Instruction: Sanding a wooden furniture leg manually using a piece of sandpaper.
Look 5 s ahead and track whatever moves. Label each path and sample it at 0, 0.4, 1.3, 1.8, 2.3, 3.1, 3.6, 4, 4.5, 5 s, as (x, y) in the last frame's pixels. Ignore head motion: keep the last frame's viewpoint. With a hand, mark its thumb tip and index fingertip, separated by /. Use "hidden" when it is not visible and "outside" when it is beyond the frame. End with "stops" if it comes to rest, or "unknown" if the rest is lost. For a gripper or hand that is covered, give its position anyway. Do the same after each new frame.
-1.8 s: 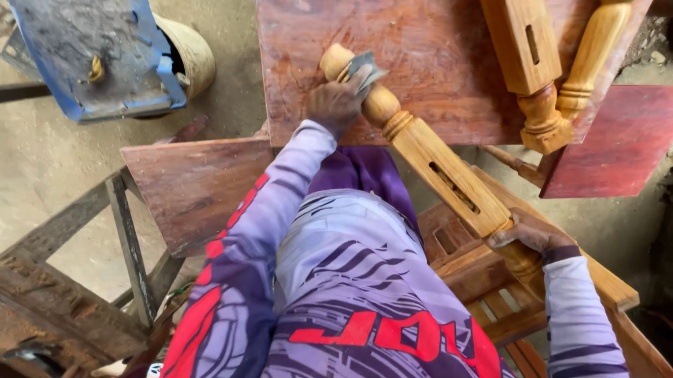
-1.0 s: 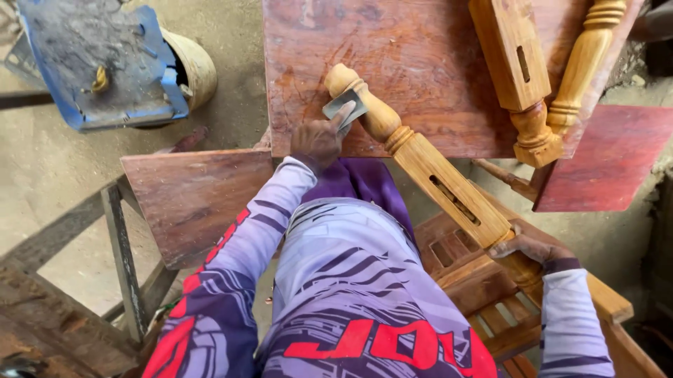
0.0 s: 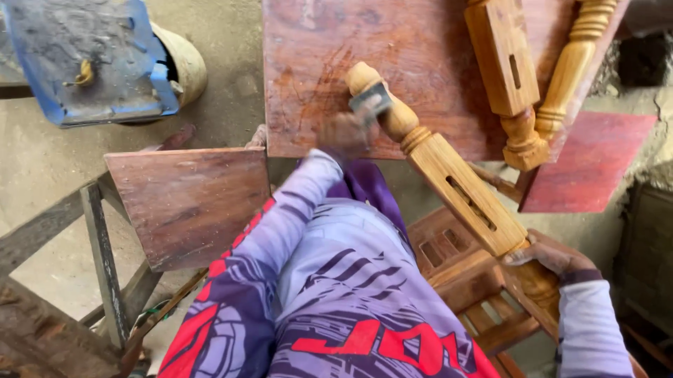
turned wooden furniture leg: (463, 193) (484, 204) (453, 196) (422, 134) (427, 110) (423, 109) (420, 113) (420, 117) (422, 108) (418, 105)
folded gray sandpaper piece: (370, 102) (397, 105) (367, 107) (354, 66) (355, 56) (343, 68) (364, 76) (366, 83) (352, 67) (346, 57)
left hand: (375, 116)/(381, 99) (395, 119)/(401, 102) (363, 125)/(370, 107) (353, 89)/(351, 59) (359, 55)/(356, 48) (349, 63)/(347, 48) (364, 72)/(361, 55) (369, 82)/(373, 69) (364, 80)/(367, 73) (348, 61)/(353, 43)
right hand: (508, 257)/(499, 233) (530, 274)/(523, 261) (507, 265)/(507, 238) (467, 184)/(462, 166) (393, 111)/(433, 70) (384, 91)/(407, 83) (384, 96)/(404, 90) (400, 86)/(404, 94) (403, 79)/(406, 87) (394, 86)/(404, 84)

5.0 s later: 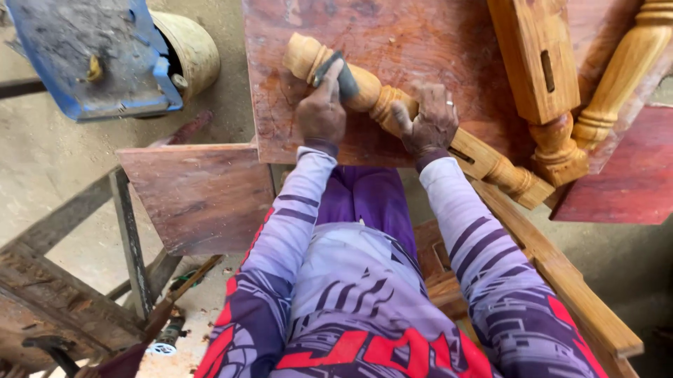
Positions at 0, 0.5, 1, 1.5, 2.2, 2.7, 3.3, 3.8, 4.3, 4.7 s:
turned wooden furniture leg: (424, 125) (426, 125) (430, 121) (428, 118) (434, 116) (428, 117) (428, 114) (436, 103) (431, 112) (431, 113)
folded gray sandpaper piece: (336, 76) (342, 78) (353, 67) (370, 75) (384, 82) (349, 60) (353, 58) (375, 55) (359, 50) (367, 64)
left hand: (340, 80)/(344, 60) (351, 83)/(353, 66) (358, 92)/(378, 72) (353, 73)/(359, 53) (379, 95)/(390, 78) (357, 62)/(363, 45) (353, 59)/(361, 39) (371, 78)/(384, 61) (362, 55)/(369, 37) (371, 80)/(393, 66)
right hand: (396, 104)/(411, 100) (407, 143)/(423, 85) (413, 144)/(429, 80) (411, 145)/(428, 81) (414, 144)/(433, 78) (414, 141)/(434, 75) (416, 140)/(435, 76) (419, 140)/(434, 74) (418, 139)/(430, 75) (418, 143)/(425, 76)

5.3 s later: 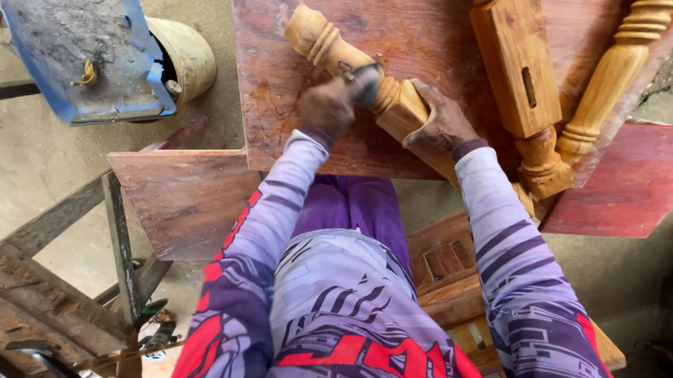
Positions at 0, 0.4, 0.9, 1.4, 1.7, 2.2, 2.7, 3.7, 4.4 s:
turned wooden furniture leg: (415, 119) (416, 118) (416, 117) (412, 119) (412, 121) (413, 118) (415, 117) (403, 140) (410, 148)
folded gray sandpaper piece: (365, 84) (374, 90) (344, 56) (353, 64) (371, 85) (350, 59) (341, 55) (362, 85) (368, 100)
left hand: (357, 89)/(370, 72) (357, 99)/(377, 80) (350, 76)/(348, 83) (338, 60)/(345, 54) (356, 87)/(365, 74) (354, 68)/(354, 73) (328, 65)/(343, 40) (358, 100)/(361, 96) (383, 122)/(365, 95)
right hand: (404, 144)/(411, 78) (404, 143)/(411, 78) (405, 146)/(414, 81) (403, 144)/(414, 81) (399, 144)/(411, 79) (402, 144)/(413, 81) (402, 142)/(410, 78) (393, 142)/(400, 106) (393, 140)/(402, 103)

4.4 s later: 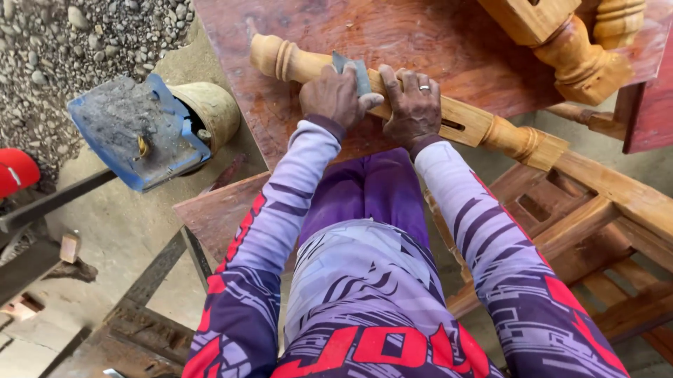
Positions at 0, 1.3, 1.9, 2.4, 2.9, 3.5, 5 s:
turned wooden furniture leg: (412, 105) (425, 112) (426, 110) (428, 107) (424, 104) (419, 105) (418, 117)
folded gray sandpaper piece: (353, 75) (348, 76) (351, 82) (356, 57) (347, 83) (354, 59) (351, 82)
left hand: (375, 90)/(349, 72) (350, 76)/(338, 66) (350, 85)/(346, 67) (354, 63)/(350, 55) (347, 90)/(342, 80) (352, 73)/(345, 71) (346, 84)/(341, 83)
right hand: (393, 105)/(385, 63) (393, 110)/(385, 68) (392, 108)/(385, 65) (393, 104)/(382, 67) (392, 107)/(380, 68) (391, 108)/(379, 70) (382, 118)/(373, 94)

